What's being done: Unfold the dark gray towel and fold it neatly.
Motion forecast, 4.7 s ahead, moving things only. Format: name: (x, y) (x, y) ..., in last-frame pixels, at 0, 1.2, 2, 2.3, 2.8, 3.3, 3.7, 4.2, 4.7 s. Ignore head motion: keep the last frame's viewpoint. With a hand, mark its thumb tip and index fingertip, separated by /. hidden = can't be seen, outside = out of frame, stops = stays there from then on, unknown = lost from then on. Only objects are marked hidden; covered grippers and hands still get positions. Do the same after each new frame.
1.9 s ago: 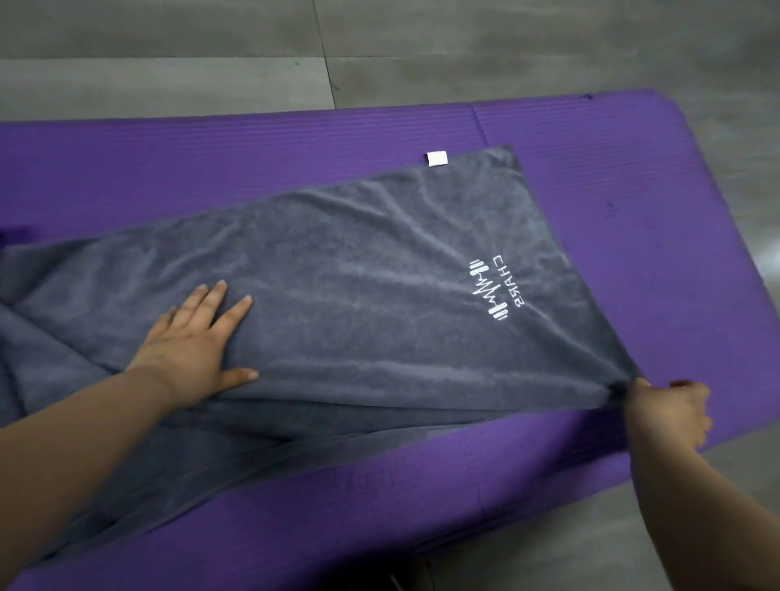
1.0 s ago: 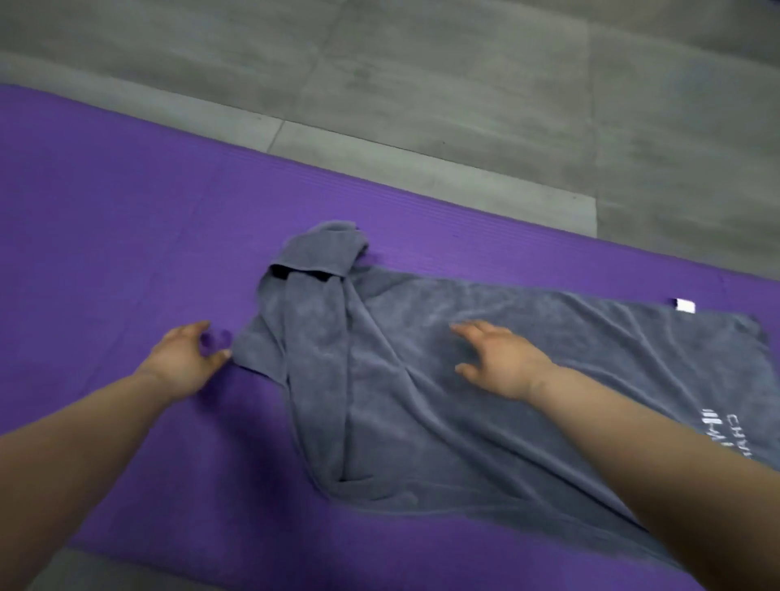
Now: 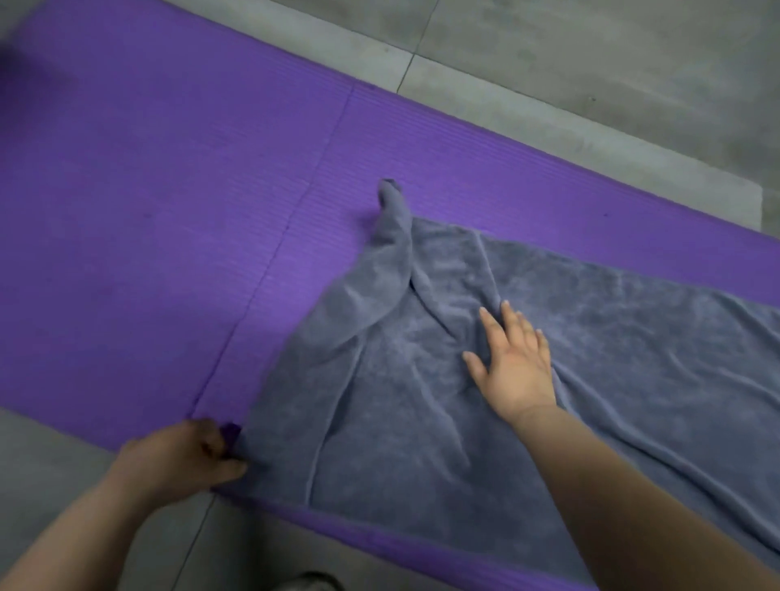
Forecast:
dark gray towel with white logo: (524, 402) (498, 375) (644, 403) (652, 402) (707, 394) (685, 399) (685, 404) (608, 399) (552, 363)
left hand: (252, 467)/(212, 466) (360, 312)/(332, 293) (555, 319)/(557, 264) (651, 381)/(640, 330) (697, 412)/(656, 330) (680, 411)/(668, 341) (630, 387)/(619, 325) (315, 361)/(251, 324) (285, 390)/(267, 399)
right hand: (463, 347)/(482, 299) (548, 257)/(552, 238) outside outside outside outside outside (730, 309)/(737, 247) (425, 298)/(442, 270)

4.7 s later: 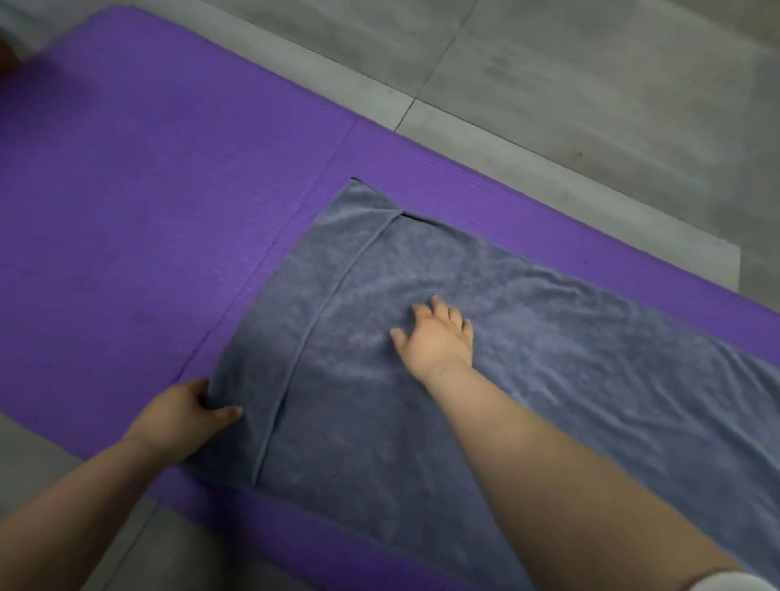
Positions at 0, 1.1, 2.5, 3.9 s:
dark gray towel with white logo: (512, 402) outside outside (737, 521)
left hand: (244, 403)/(223, 410) (699, 340)/(696, 333) outside (667, 441)/(648, 376)
right hand: (396, 324)/(417, 299) outside outside outside

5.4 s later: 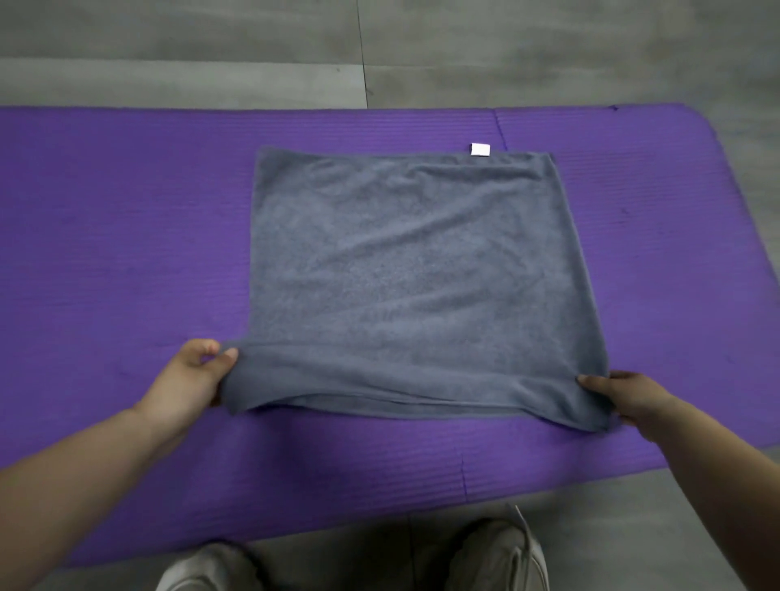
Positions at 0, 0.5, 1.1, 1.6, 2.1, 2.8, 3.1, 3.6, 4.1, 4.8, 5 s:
dark gray towel with white logo: (414, 286) (401, 283) (412, 223) (357, 306) (350, 325) (342, 315) (340, 338) (338, 335) (333, 324) stops
left hand: (237, 348)/(231, 357) (208, 306)/(216, 300) (271, 215)/(249, 193) (184, 358)/(167, 328) (238, 276)/(236, 238) (176, 353)/(158, 371) (165, 405)/(145, 414) (170, 285)/(157, 255) (166, 277)/(148, 230) (165, 273)/(149, 258) (164, 275)/(151, 256)
right hand: (575, 377)/(578, 375) (605, 351)/(600, 351) (562, 234)/(593, 231) (524, 328)/(526, 324) (466, 286)/(463, 242) (505, 329)/(523, 331) (532, 347)/(546, 346) (435, 318)/(470, 290) (411, 329)/(453, 307) (166, 497)/(180, 418) (167, 485)/(183, 427)

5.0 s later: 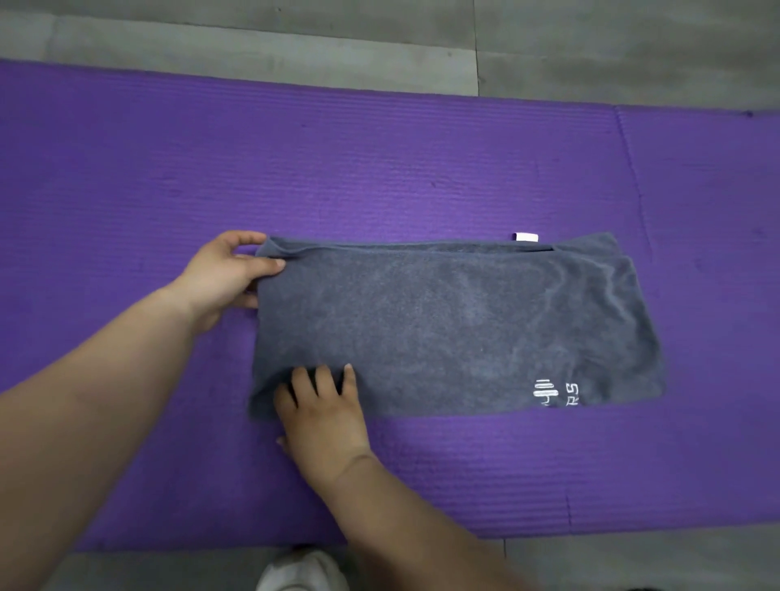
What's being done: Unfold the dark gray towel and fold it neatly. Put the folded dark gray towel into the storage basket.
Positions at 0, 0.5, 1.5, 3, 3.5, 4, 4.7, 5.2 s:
dark gray towel with white logo: (453, 329) (531, 320) (510, 328) (511, 322) (503, 340) (501, 218) hidden hidden
left hand: (283, 262)/(275, 241) (470, 209)/(477, 190) (454, 300)/(435, 303) (498, 259)/(485, 219) (478, 282)/(456, 250) (419, 150)/(452, 169) unknown
right hand: (268, 479)/(283, 420) (509, 391)/(499, 389) (620, 304)/(631, 302) (592, 324)/(586, 308) (509, 331)/(527, 297) (512, 196)/(512, 191) unknown

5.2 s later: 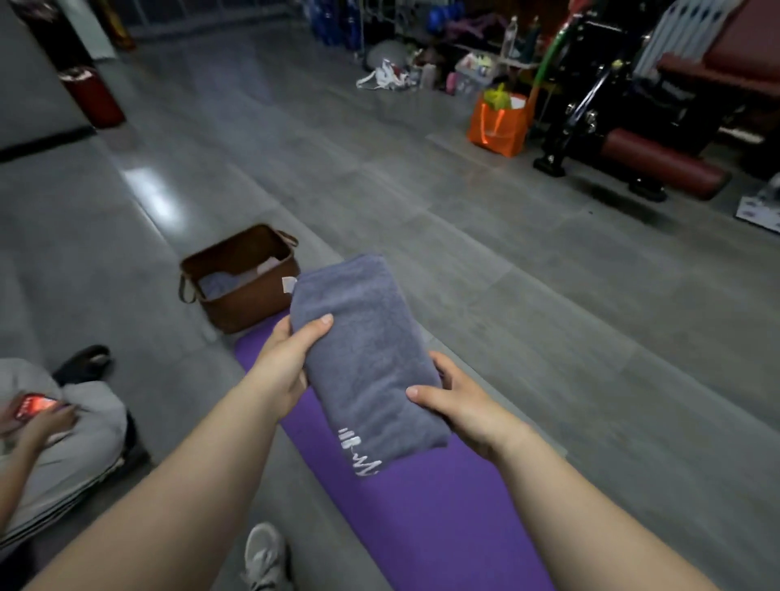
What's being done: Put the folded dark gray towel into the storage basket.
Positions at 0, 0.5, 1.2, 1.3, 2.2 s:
dark gray towel with white logo: (363, 359) (172, 251) (177, 221) (187, 232) (245, 275)
left hand: (331, 314)/(334, 300) (151, 222)/(154, 213) (165, 207)/(169, 214) (177, 221)/(180, 227) (235, 265)/(225, 259)
right hand: (407, 394)/(401, 362) (188, 264)/(203, 255) (187, 220)/(194, 219) (196, 234)/(200, 230) (253, 276)/(265, 261)

